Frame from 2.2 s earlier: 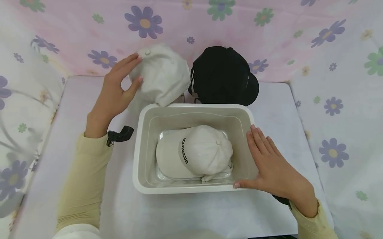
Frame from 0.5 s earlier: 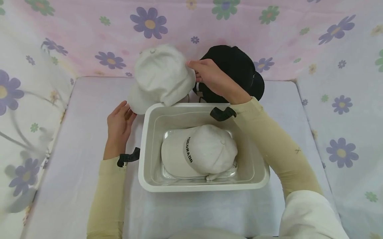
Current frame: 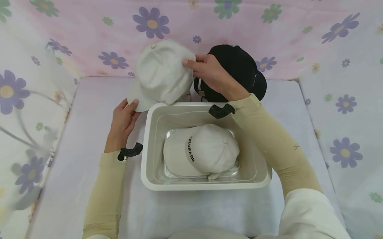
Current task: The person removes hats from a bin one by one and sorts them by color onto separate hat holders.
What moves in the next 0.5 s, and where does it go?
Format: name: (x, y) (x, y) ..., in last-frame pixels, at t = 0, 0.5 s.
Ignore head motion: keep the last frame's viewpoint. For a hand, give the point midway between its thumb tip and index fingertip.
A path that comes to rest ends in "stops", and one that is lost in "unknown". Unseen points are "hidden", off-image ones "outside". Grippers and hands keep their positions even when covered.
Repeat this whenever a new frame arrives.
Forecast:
left hand: (133, 97) (125, 88)

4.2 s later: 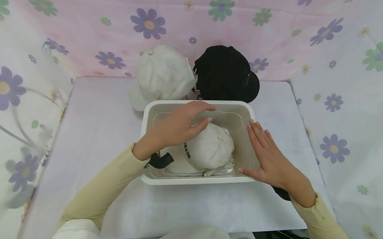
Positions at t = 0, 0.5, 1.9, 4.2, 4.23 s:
off-white baseball cap: (203, 149) (203, 149) (204, 153) (181, 78) (181, 76)
left hand: (209, 116) (220, 131) (216, 142) unknown

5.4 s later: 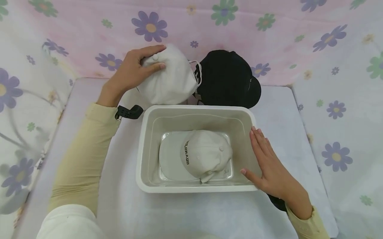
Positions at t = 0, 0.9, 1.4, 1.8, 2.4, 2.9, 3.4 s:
off-white baseball cap: (168, 76) (163, 77) (161, 78) (161, 78) (161, 78) (160, 79) (158, 76)
left hand: (162, 56) (136, 62) (121, 86) (120, 94) (115, 102) (124, 99) (119, 92)
right hand: (241, 151) (242, 151) (241, 152) (236, 149) (190, 77) (180, 70) (180, 69)

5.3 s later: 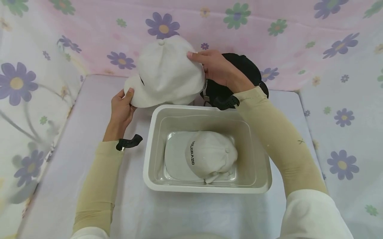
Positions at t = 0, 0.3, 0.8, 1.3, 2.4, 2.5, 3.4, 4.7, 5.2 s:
off-white baseball cap: (205, 155) (205, 155) (205, 155) (205, 155) (205, 155) (205, 155) (205, 155) (212, 161) (211, 162)

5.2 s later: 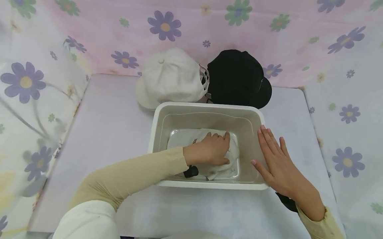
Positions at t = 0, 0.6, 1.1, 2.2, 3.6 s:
off-white baseball cap: (213, 159) (212, 158) (216, 155) (221, 147) (165, 55)
left hand: (226, 148) (219, 153) (223, 150) (221, 135) (145, 26)

